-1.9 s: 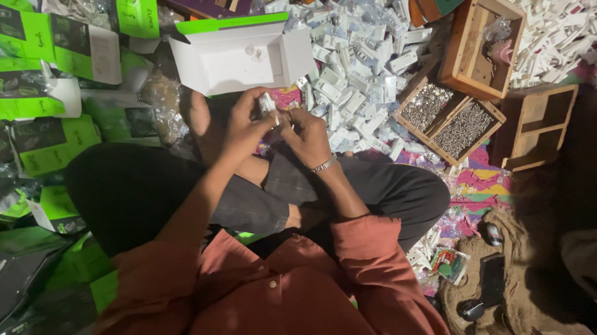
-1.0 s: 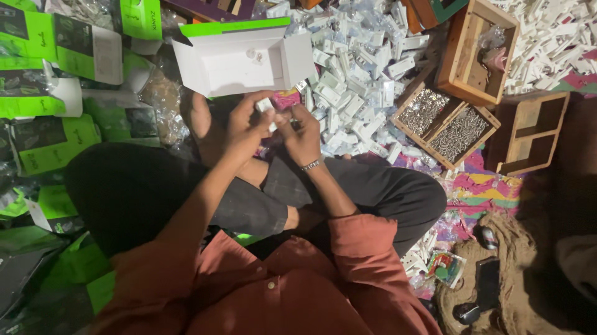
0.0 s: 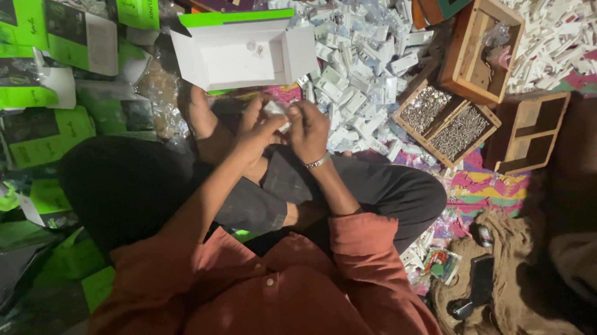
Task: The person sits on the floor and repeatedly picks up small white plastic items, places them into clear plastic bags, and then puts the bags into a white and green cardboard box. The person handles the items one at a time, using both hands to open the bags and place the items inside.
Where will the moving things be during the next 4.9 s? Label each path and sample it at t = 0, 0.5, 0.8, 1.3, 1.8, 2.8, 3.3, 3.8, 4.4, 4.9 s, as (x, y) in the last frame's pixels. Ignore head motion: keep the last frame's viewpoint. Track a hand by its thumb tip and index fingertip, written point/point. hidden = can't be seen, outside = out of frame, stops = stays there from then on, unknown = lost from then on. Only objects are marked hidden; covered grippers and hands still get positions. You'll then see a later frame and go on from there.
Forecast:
small white plastic switch: (276, 113) (279, 113) (281, 113) (274, 137) (262, 126) (294, 137) (293, 137) (294, 133) (270, 111) hidden
single-compartment wooden box: (483, 49) (483, 49) (483, 49) (483, 49) (483, 49) (502, 61) (502, 64) (499, 60) stops
clear plastic wrapper: (277, 110) (281, 108) (284, 109) (290, 109) hidden hidden hidden hidden hidden hidden
left hand: (283, 118)/(280, 105) (282, 116)/(281, 97) (289, 118)/(287, 102) (283, 122)/(283, 119) (277, 120)/(275, 122) (299, 144)/(288, 139) (298, 144)/(288, 138) (296, 137)/(287, 131) (282, 102)/(281, 102) (391, 34)/(407, 23)
right hand: (294, 107)/(293, 112) (295, 100)/(290, 110) (297, 99)/(293, 112) (302, 91)/(299, 110) (319, 103)/(324, 103) (422, 80)/(423, 72) (424, 72)/(424, 71) (338, 59)/(344, 51) (318, 104)/(330, 84) (303, 111)/(306, 104)

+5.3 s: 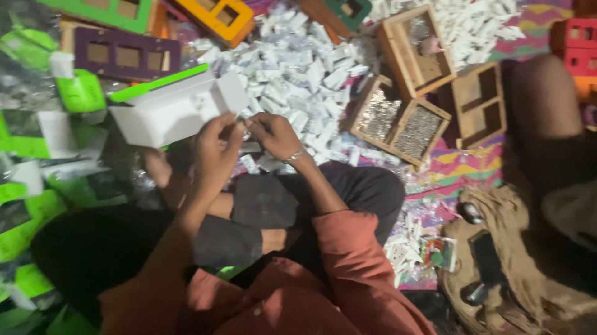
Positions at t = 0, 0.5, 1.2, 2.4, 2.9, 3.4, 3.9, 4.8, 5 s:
small white plastic switch: (241, 125) (215, 141) (218, 148) (212, 141) (201, 141) (206, 142) (211, 142) (233, 150) (234, 152)
thin metal hand tool: hidden (248, 126) hidden (231, 144) (227, 144) (222, 145) hidden hidden hidden
clear plastic wrapper: (241, 125) (218, 140) (219, 148) (214, 140) (203, 140) (208, 142) (212, 141) (233, 150) (234, 152)
left hand: (240, 129)/(233, 116) (221, 144)/(210, 122) (215, 156)/(218, 137) (220, 145)/(212, 137) (210, 141)/(199, 131) (213, 144)/(207, 133) (218, 145)/(211, 131) (227, 142)/(232, 139) (229, 144)/(234, 139)
right hand: (246, 121)/(249, 126) (249, 136)/(245, 123) (248, 164)/(236, 151) (233, 146)/(229, 140) (222, 153)/(219, 144) (228, 151)/(223, 142) (231, 152)/(226, 142) (235, 143)/(247, 144) (236, 141)/(244, 142)

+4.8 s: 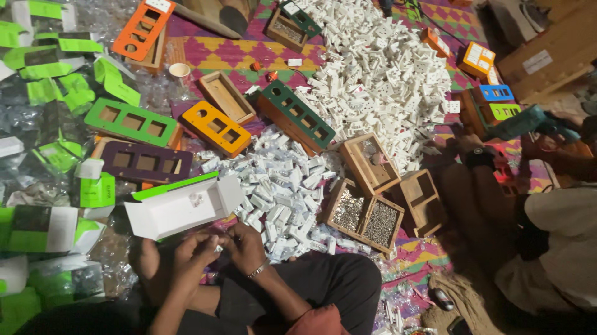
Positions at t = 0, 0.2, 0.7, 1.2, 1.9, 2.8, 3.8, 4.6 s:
small white plastic switch: (218, 247) (220, 248) (211, 244) (216, 235) (213, 238) (207, 237) (213, 244) (210, 246)
clear plastic wrapper: (218, 247) (220, 248) (212, 242) (217, 233) (213, 235) (207, 235) (213, 242) (210, 245)
left hand: (214, 239)/(218, 236) (214, 241)/(219, 236) (209, 247)/(211, 236) (218, 243)/(215, 228) (219, 248)/(213, 237) (214, 245)/(210, 231) (220, 251)/(209, 240) (220, 240)/(218, 240)
right hand: (221, 239)/(232, 240) (223, 238)/(230, 238) (268, 203)/(266, 208) (225, 242)/(227, 245) (223, 247)/(222, 243) (219, 249)/(223, 247) (224, 253)/(226, 254) (217, 249)/(230, 252)

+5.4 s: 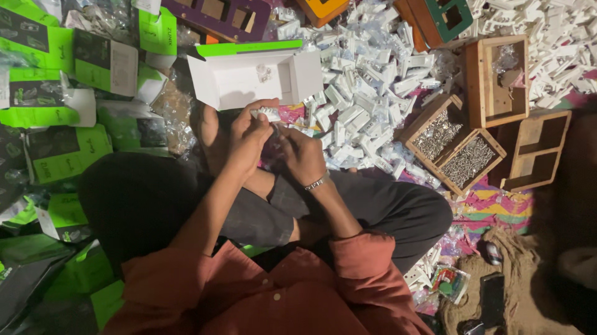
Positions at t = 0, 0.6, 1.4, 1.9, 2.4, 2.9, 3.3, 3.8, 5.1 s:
small white plastic switch: (267, 114) (268, 114) (274, 121) (280, 127) (287, 131) (289, 138) (286, 140) (286, 140) (289, 155)
thin metal hand tool: (277, 129) (277, 129) (298, 130) (310, 131) (312, 122) (308, 113) (309, 110) (308, 112) (309, 102)
clear plastic wrapper: (269, 114) (268, 113) (275, 119) (282, 125) (289, 130) (291, 135) (292, 134) (289, 133) (290, 157)
left hand: (267, 111)/(274, 102) (269, 122)/(263, 117) (278, 130)/(264, 95) (280, 136)/(281, 115) (273, 137)/(286, 121) (278, 145)/(283, 139) (286, 147)/(287, 138) (283, 136)/(286, 113) (282, 158)/(292, 150)
right hand: (282, 139)/(280, 128) (279, 135)/(275, 133) (283, 135)/(286, 124) (296, 130)/(297, 124) (297, 122)/(296, 128) (296, 119)/(297, 129) (300, 117)/(302, 126) (295, 127)/(291, 138) (312, 110)/(317, 97)

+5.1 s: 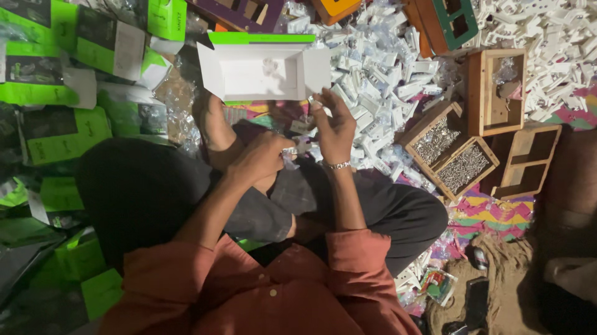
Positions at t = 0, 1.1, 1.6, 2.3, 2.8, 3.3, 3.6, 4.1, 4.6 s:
small white plastic switch: (288, 152) (297, 126) (295, 144) hidden hidden hidden hidden hidden hidden
small white plastic switch: hidden hidden hidden hidden hidden (299, 122) (270, 116) (268, 122) (267, 124)
thin metal hand tool: (312, 100) hidden hidden hidden hidden hidden (305, 121) (291, 126) (282, 128)
clear plastic wrapper: (289, 154) (274, 122) (274, 122) (275, 136) hidden hidden hidden hidden hidden
left hand: (281, 154)/(292, 147) (275, 115)/(281, 114) (280, 110)/(273, 113) (293, 139)/(278, 113) (290, 160)/(269, 90) (294, 132)/(295, 118) (277, 123)/(276, 108) (263, 107)/(276, 103) (256, 104)/(274, 107)
right hand: (315, 108)/(321, 96) (309, 116)/(300, 124) (291, 124)/(286, 116) (472, 83)/(460, 73) (331, 132)/(341, 109) (307, 137)/(303, 135) (301, 128)/(304, 107) (288, 131)/(289, 125) (290, 142)/(289, 124)

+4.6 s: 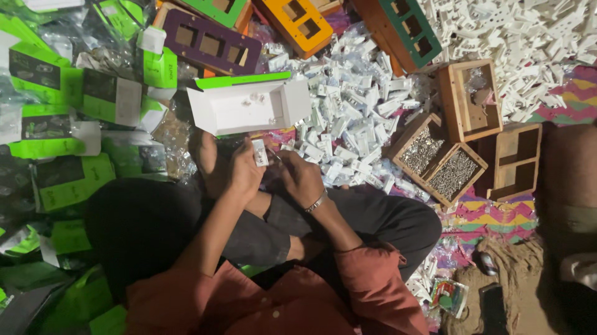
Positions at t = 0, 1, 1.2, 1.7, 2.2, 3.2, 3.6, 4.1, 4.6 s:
small white plastic switch: (260, 153) (265, 161) (261, 160) (272, 155) (280, 159) (268, 151) (278, 156) (274, 154) (276, 151)
thin metal hand tool: (274, 154) (278, 158) (278, 159) (296, 134) (316, 137) hidden hidden hidden hidden
left hand: (248, 135)/(265, 136) (259, 142)/(273, 133) (249, 134)/(263, 134) (282, 154)/(280, 150) (285, 160)/(284, 149) (276, 148)/(274, 139) (284, 155)/(282, 147) (279, 155)/(275, 146) (270, 148)/(270, 149)
right hand: (283, 166)/(280, 150) (271, 166)/(273, 155) (273, 165)/(273, 155) (289, 143)/(290, 145) (305, 131)/(299, 139) (284, 147)/(287, 146) (292, 145)/(290, 158) (286, 143)/(289, 149) (282, 137)/(287, 154)

